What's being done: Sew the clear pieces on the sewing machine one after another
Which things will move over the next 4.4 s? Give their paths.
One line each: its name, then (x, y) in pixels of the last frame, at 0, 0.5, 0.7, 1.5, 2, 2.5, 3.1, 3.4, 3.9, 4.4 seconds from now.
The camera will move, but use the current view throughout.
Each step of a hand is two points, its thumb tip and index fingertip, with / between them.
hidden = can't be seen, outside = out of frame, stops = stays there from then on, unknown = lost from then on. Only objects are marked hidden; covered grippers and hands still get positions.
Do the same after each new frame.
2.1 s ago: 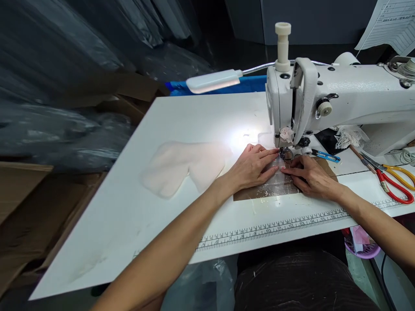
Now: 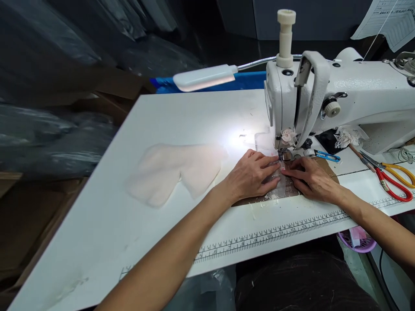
sheer translucent fabric piece: (278, 173) (278, 169) (279, 169) (278, 164) (277, 166) (277, 165) (277, 165) (276, 163) (275, 160) (274, 159)
left hand: (278, 176)/(280, 167) (279, 169)/(279, 158) (279, 168)/(278, 157) (280, 179)/(281, 181) (281, 178)/(281, 181) (282, 180)/(283, 182) (280, 181)/(281, 184) (281, 189)/(282, 186) (278, 189)/(281, 182) (278, 188)/(281, 177)
right hand: (292, 178)/(279, 172) (292, 178)/(279, 170) (295, 174)/(282, 167) (298, 162)/(290, 162) (294, 166)/(282, 162) (293, 170)/(281, 168) (293, 170)/(281, 167) (292, 173)/(281, 170) (290, 171)/(281, 165) (290, 171)/(280, 164)

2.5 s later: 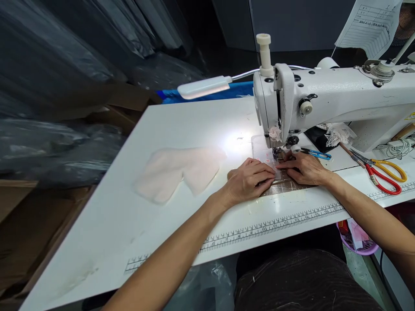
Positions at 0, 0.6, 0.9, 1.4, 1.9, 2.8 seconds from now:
sheer translucent fabric piece: (270, 164) (270, 164) (270, 162) (269, 160) (267, 158) (266, 151)
left hand: (274, 177)/(276, 179) (273, 178)/(275, 181) (273, 184)/(274, 183) (271, 186)/(274, 179) (271, 184)/(275, 175) (271, 179)/(273, 163)

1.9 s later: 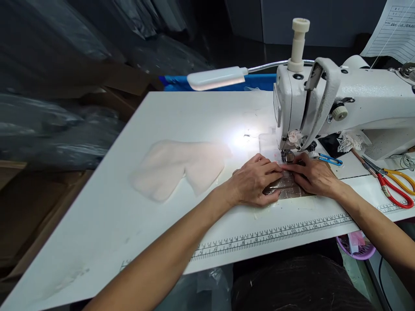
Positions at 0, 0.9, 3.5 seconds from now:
sheer translucent fabric piece: (277, 160) (275, 152) (263, 147)
left hand: (280, 188)/(284, 178) (279, 182)/(282, 165) (249, 144)/(257, 135)

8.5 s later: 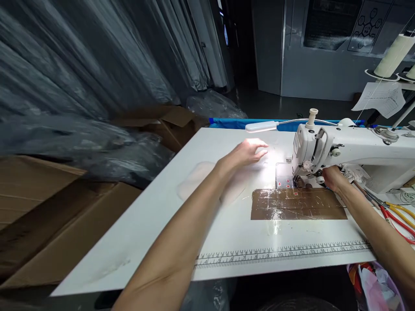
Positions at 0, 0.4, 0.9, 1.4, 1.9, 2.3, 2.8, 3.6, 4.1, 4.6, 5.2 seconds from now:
sheer translucent fabric piece: hidden (220, 183) (218, 184) (279, 204) (293, 203) (286, 197) stops
left hand: (265, 151)/(269, 150) (219, 169)/(219, 167) (201, 171)/(202, 170) (272, 213)/(273, 215) (281, 200)/(280, 184) (285, 173)/(285, 178) (284, 177)/(282, 185) (283, 194)/(276, 180) (288, 195)/(277, 182) (287, 196)/(275, 182) (289, 199)/(276, 183)
right hand: (311, 153)/(307, 162) (320, 178)/(315, 188) (316, 184)/(316, 192) (300, 223)/(288, 203) (306, 207)/(304, 205) (306, 191)/(311, 193) (285, 197)/(289, 194) (298, 197)/(290, 189) (300, 201)/(291, 197) (300, 199)/(290, 193) (301, 198)/(290, 197)

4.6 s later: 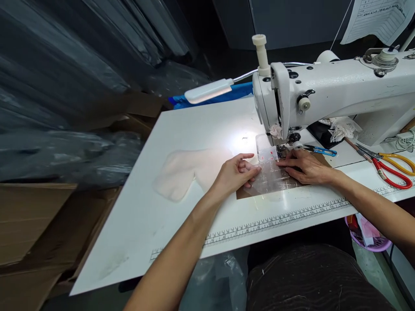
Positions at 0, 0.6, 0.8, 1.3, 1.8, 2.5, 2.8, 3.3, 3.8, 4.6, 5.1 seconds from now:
sheer translucent fabric piece: (269, 171) (269, 172) (269, 173) (268, 174) (273, 174) (275, 169) (275, 169) (275, 167) (276, 168) (275, 165) (275, 161)
left hand: (267, 170)/(255, 157) (270, 172)/(257, 157) (268, 172)/(256, 157) (262, 164)/(254, 154) (274, 170)/(276, 164) (273, 164)/(278, 154) (274, 165)/(277, 155) (275, 165)/(276, 154) (274, 174)/(279, 167) (275, 167)/(277, 159) (268, 163)/(272, 161)
right hand: (284, 170)/(273, 166) (285, 169)/(275, 169) (287, 171)/(275, 171) (288, 179)/(276, 180) (288, 180)/(277, 180) (287, 173)/(276, 170) (288, 173)/(276, 171) (288, 171)/(277, 171) (289, 172)/(277, 170) (289, 168)/(278, 164) (294, 162)/(283, 162)

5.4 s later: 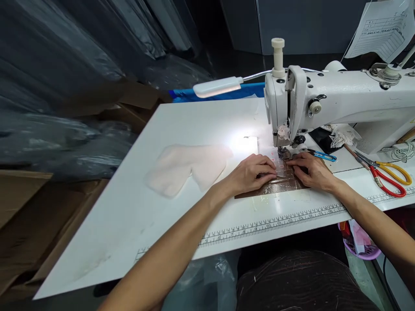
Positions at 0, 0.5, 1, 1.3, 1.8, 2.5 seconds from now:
sheer translucent fabric piece: (276, 165) (274, 163) (275, 164) (274, 162) (274, 160) (272, 156)
left hand: (274, 175)/(276, 176) (274, 170)/(275, 173) (279, 175)/(279, 176) (278, 174)/(279, 177) (276, 181)/(280, 181) (273, 183)/(280, 173)
right hand: (293, 166)/(283, 165) (283, 175)/(281, 177) (290, 161)/(283, 161) (289, 166)/(279, 164) (289, 170)/(279, 169) (286, 166)/(279, 162)

